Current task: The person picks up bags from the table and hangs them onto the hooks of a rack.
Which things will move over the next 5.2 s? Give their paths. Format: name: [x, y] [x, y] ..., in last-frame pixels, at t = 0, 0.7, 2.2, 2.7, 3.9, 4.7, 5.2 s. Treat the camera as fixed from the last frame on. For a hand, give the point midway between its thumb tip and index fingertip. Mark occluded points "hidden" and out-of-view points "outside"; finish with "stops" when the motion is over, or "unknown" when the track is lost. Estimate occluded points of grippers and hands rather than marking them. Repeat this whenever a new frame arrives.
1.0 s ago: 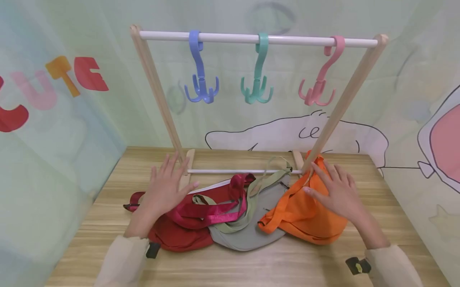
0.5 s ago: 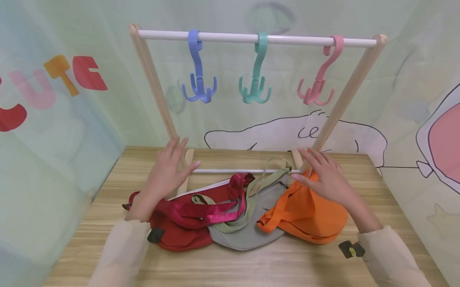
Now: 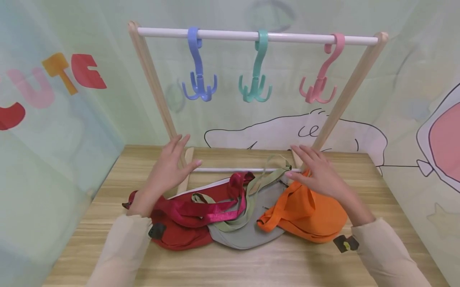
left hand: [187, 149] [193, 174] [200, 212] [200, 213] [199, 211] stops
right hand: [280, 160] [258, 175] [227, 205] stops

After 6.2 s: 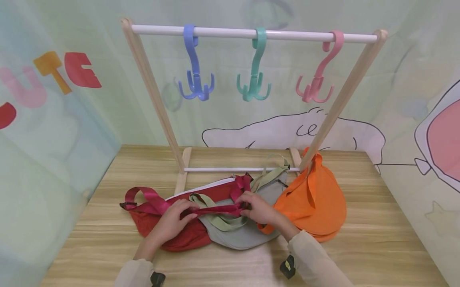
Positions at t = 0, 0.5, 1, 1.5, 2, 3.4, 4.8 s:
left hand: [191, 211] [188, 209] [187, 208] [185, 203] [183, 196] [179, 179] [177, 180]
right hand: [229, 208] [230, 207] [231, 204] [230, 198] [229, 192] [227, 177] [229, 171]

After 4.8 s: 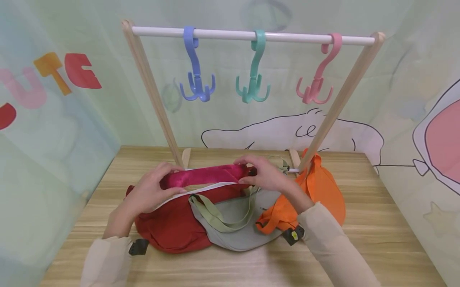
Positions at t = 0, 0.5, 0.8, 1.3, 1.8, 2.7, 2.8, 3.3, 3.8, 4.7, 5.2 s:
red waist bag: [183, 218] [184, 217] [184, 217] [184, 217] [184, 216] [185, 212] [184, 211] [185, 208] [186, 203] [187, 195] [188, 195]
left hand: [177, 181] [176, 169] [176, 166] [175, 164] [170, 157] [168, 145] [168, 143] [168, 135] [166, 127] [164, 119] [159, 124]
right hand: [228, 172] [227, 166] [228, 163] [228, 161] [226, 159] [225, 148] [225, 147] [225, 142] [223, 133] [222, 127] [224, 128]

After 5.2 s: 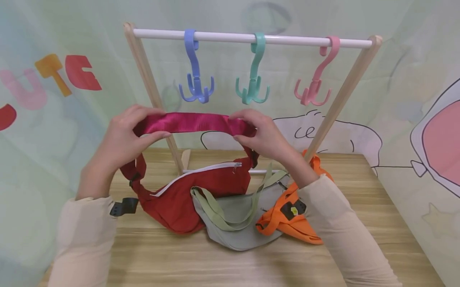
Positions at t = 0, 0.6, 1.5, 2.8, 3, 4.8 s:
red waist bag: [188, 195] [187, 196] [188, 195] [194, 183] [195, 181] [201, 174]
left hand: [159, 125] [155, 131] [149, 128] [147, 107] [147, 104] [152, 93]
right hand: [224, 129] [227, 131] [228, 128] [222, 112] [221, 108] unknown

